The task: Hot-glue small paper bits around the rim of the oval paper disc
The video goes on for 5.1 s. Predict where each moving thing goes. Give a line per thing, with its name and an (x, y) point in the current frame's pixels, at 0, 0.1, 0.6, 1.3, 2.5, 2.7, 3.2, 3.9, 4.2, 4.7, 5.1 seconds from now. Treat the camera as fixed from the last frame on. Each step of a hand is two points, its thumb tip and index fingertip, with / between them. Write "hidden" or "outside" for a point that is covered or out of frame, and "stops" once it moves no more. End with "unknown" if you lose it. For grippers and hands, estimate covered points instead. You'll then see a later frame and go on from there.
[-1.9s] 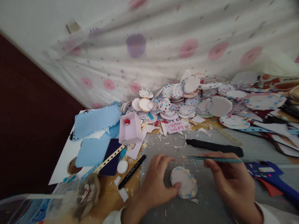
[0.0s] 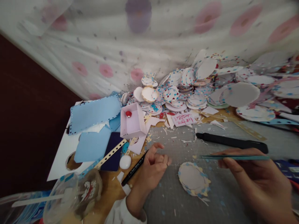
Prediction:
teal tweezers: (234, 157) (233, 157) (233, 158) (222, 158) (221, 158) (216, 158) (217, 159) (254, 168) (238, 167) (224, 153) (227, 154)
left hand: (170, 164)/(163, 149) (169, 165)/(162, 149) (164, 161)/(162, 144) (204, 197)/(183, 164) (201, 192)/(184, 166) (202, 193)/(183, 166) (203, 194)/(184, 168) (202, 198)/(185, 162) (200, 199)/(182, 157) (172, 154)/(169, 151) (173, 162)/(173, 154)
right hand: (222, 157)/(225, 157) (222, 157)/(225, 157) (223, 157)/(226, 158) (214, 159)/(214, 159) (212, 157)/(212, 159) (211, 158)/(211, 159) (211, 160)/(210, 160) (240, 166)/(239, 163) (231, 166)/(229, 165) (213, 150)/(226, 156) (217, 151)/(228, 155)

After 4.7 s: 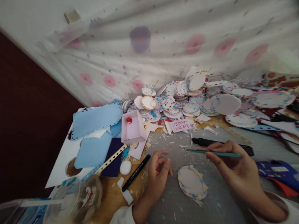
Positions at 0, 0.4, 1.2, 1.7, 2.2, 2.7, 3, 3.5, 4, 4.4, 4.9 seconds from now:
teal tweezers: (214, 153) (218, 154) (218, 156) (217, 157) (214, 166) (210, 171) (210, 170) (209, 171) (172, 166) (175, 175) (168, 179)
blue hot glue gun: (278, 173) (278, 173) (278, 173) (278, 173) (278, 173) (278, 173) (278, 173) (278, 173) (278, 173) (278, 173) (262, 159)
left hand: (171, 157)/(168, 155) (171, 163)/(172, 157) (166, 158)/(169, 155) (166, 156)/(165, 154) (170, 165)/(173, 154) (176, 165)/(179, 166) (177, 166)/(179, 167) (178, 166)/(181, 166) (174, 165)/(176, 178) (169, 160)/(173, 171) (173, 160)/(171, 174)
right hand: (205, 150)/(216, 156) (209, 152)/(219, 156) (211, 155)/(223, 158) (208, 156)/(219, 159) (207, 164)/(217, 171) (203, 170)/(215, 179) (202, 168)/(215, 177) (202, 169)/(216, 179) (187, 180)/(177, 183) (193, 180)/(176, 175) unknown

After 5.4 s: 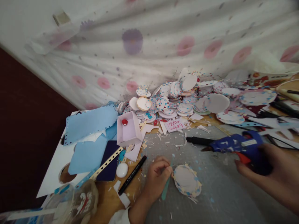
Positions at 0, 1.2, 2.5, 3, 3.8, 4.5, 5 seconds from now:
teal tweezers: (167, 184) (169, 182) (171, 197) (195, 206) (212, 155) (204, 156) (203, 156)
blue hot glue gun: (241, 146) (212, 153) (257, 164) stops
left hand: (173, 166)/(171, 179) (174, 168)/(172, 180) (171, 175)/(172, 189) (185, 173)/(186, 190) (197, 194)/(178, 168) (198, 197)/(178, 166) (196, 195)/(179, 167)
right hand: (233, 159)/(248, 155) (205, 157)/(215, 149) (239, 185)/(242, 173) (204, 198)/(186, 196) (206, 154)/(207, 154) (198, 157)/(202, 157) (197, 156)/(200, 157)

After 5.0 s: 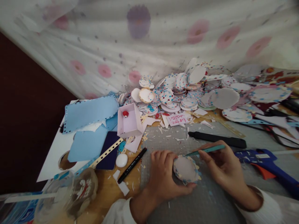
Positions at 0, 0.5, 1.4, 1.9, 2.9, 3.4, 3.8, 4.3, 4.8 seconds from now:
teal tweezers: (206, 151) (205, 151) (204, 153) (205, 155) (215, 157) (220, 143) (211, 149) (217, 155) (206, 162)
left hand: (195, 187)/(179, 160) (193, 185)/(180, 159) (191, 184)/(180, 159) (191, 182)/(180, 158) (191, 183)/(180, 158) (189, 180)/(182, 161) (190, 183)/(181, 160) (182, 166)/(177, 157) (177, 162)/(178, 163)
right hand: (200, 150)/(203, 151) (199, 150)/(202, 151) (199, 153)/(200, 153) (199, 156)/(200, 155) (205, 156)/(210, 156) (213, 144)/(213, 144) (207, 150)/(206, 152) (208, 154)/(219, 159) (201, 162)/(207, 167)

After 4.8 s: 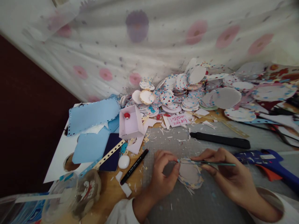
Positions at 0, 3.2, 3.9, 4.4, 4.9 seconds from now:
teal tweezers: (207, 163) (177, 185) stops
blue hot glue gun: (264, 161) hidden (219, 154) stops
left hand: (178, 164)/(179, 165) (177, 165)/(177, 176) stops

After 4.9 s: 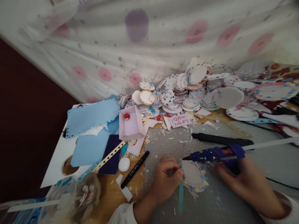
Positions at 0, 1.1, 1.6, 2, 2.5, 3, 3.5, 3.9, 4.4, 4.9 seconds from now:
teal tweezers: (181, 189) (177, 183) (203, 174) (233, 156) (216, 157) (213, 158) stops
blue hot glue gun: (221, 155) (281, 161) stops
left hand: (183, 169)/(181, 181) (169, 158)/(173, 167) (190, 159)/(185, 170) (175, 154)/(172, 148) (203, 187)/(179, 160) (203, 190)/(183, 163) (206, 193)/(184, 164) (206, 194)/(184, 164) (206, 192)/(185, 164) (204, 192)/(186, 163)
right hand: (217, 160)/(221, 160) (246, 188)/(239, 178) (215, 187)/(195, 179) (222, 153)/(234, 157) (207, 156)/(220, 157) (205, 156)/(217, 157) (204, 157)/(216, 158) (204, 158)/(214, 159) (205, 156)/(216, 158) (205, 158)/(214, 158)

